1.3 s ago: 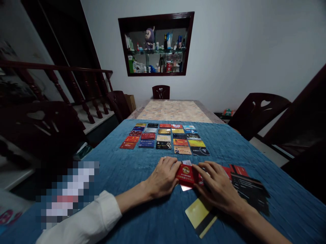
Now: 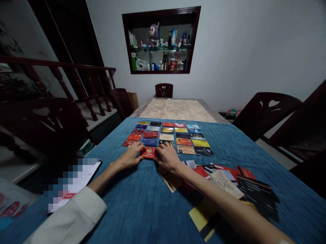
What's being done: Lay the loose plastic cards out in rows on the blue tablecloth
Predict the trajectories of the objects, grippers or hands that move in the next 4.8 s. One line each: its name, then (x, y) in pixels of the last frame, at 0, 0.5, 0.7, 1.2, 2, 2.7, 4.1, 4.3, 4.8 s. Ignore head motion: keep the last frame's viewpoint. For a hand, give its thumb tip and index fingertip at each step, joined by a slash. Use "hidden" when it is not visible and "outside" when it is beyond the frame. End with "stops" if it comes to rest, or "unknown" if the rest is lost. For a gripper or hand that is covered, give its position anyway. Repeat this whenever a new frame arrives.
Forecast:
yellow-gold card with black stripe: (205, 219) (205, 219) (205, 219) (205, 219) (205, 219) (205, 219) (205, 203) (206, 202) (199, 187)
left hand: (142, 157)/(146, 152) (140, 155)/(143, 152) (141, 154)/(144, 152) (142, 153)/(144, 155) (142, 154)/(144, 156) (172, 172)/(171, 171) (203, 220)/(196, 203) (202, 215)/(195, 204) (192, 186)/(190, 192)
right hand: (155, 159)/(156, 153) (152, 157)/(153, 154) (151, 157)/(153, 154) (151, 156)/(152, 154) (162, 158)/(159, 154) (189, 170)/(182, 168) (207, 214)/(207, 203) (208, 212)/(204, 201) (206, 187)/(200, 187)

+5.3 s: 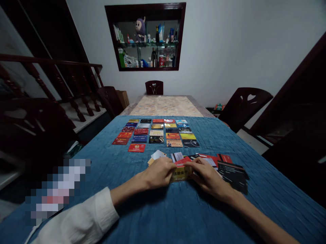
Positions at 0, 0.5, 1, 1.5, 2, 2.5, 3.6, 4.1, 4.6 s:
yellow-gold card with black stripe: (181, 174) (183, 173) (182, 173) (182, 174) (180, 170) (179, 170) (162, 146) (155, 146) (156, 146)
left hand: (171, 171)/(173, 175) (171, 174)/(175, 172) (169, 175)/(175, 172) (171, 173)/(177, 171) (169, 169)/(176, 166) (169, 168)/(174, 165) (154, 151)/(161, 141) (150, 150)/(156, 143) (152, 150)/(156, 144)
right hand: (192, 172)/(183, 165) (191, 173)/(183, 167) (190, 175)/(182, 165) (190, 176)/(182, 165) (191, 171)/(184, 161) (188, 173)/(182, 163) (168, 153)/(164, 142) (164, 151)/(159, 141) (165, 152)/(161, 142)

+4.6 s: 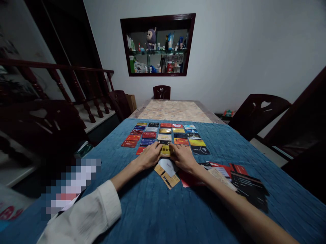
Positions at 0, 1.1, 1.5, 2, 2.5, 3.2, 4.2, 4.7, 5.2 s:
silver card with white back: (168, 166) (168, 166) (168, 166) (168, 166) (168, 166) (168, 173) (168, 171) (168, 165) (167, 163)
left hand: (160, 154)/(165, 148) (157, 158)/(160, 156) (158, 157)/(159, 157) (159, 157)/(160, 157) (167, 168)/(169, 169) (162, 177)/(170, 171) unknown
right hand: (173, 157)/(169, 146) (171, 158)/(172, 155) (170, 157)/(171, 154) (170, 157)/(171, 155) (171, 164)/(172, 161) (169, 185)/(169, 170) (174, 174)/(173, 176) (174, 165)/(173, 169) (175, 164)/(169, 161)

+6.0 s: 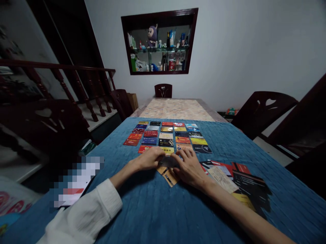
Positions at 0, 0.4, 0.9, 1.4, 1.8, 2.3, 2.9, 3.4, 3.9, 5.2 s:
silver card with white back: (169, 162) (167, 161) (169, 158) (155, 154) (140, 151) (130, 151) (130, 150) (130, 150) (131, 150) (128, 150)
left hand: (160, 158)/(163, 162) (160, 158)/(163, 160) (162, 160)/(166, 152) (149, 158)/(153, 150) (133, 153)/(140, 148) (122, 154)/(132, 147) (122, 154)/(129, 151) (124, 152)/(127, 153) (125, 152)/(126, 153) (167, 172)/(167, 170)
right hand: (174, 166)/(170, 156) (174, 165)/(170, 155) (175, 164)/(172, 153) (160, 161)/(159, 151) (143, 156)/(145, 148) (132, 155)/(136, 149) (132, 154)/(135, 150) (131, 154)/(135, 151) (144, 151)/(144, 148) (176, 172)/(168, 165)

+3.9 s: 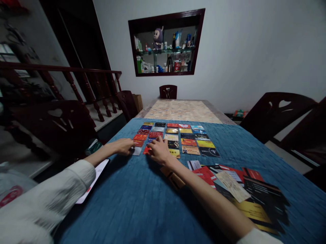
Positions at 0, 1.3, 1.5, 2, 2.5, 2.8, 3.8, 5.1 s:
tan-orange card with dark stripe: (167, 170) (167, 170) (167, 170) (179, 172) (178, 168) (175, 164) (178, 154) (187, 145)
left hand: (130, 152)/(131, 153) (172, 175)/(172, 172) (173, 176)/(172, 173) unknown
right hand: (149, 152)/(149, 149) (182, 175)/(173, 167) (181, 175)/(172, 167) (184, 173)/(177, 172) (180, 168)/(174, 167) (179, 164)/(177, 167) (184, 157)/(176, 150) (191, 148)/(184, 137)

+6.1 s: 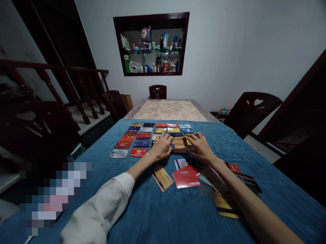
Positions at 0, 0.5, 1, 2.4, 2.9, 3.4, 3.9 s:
left hand: (172, 148)/(173, 140) (172, 151)/(172, 147) (172, 152)/(172, 150) (172, 152)/(173, 150) (178, 160)/(180, 156) (187, 188)/(185, 173) (186, 188)/(182, 179)
right hand: (185, 146)/(183, 139) (184, 150)/(182, 145) (183, 153)/(182, 148) (183, 151)/(181, 149) (183, 150)/(181, 149) (191, 176)/(187, 170) (193, 186)/(188, 178)

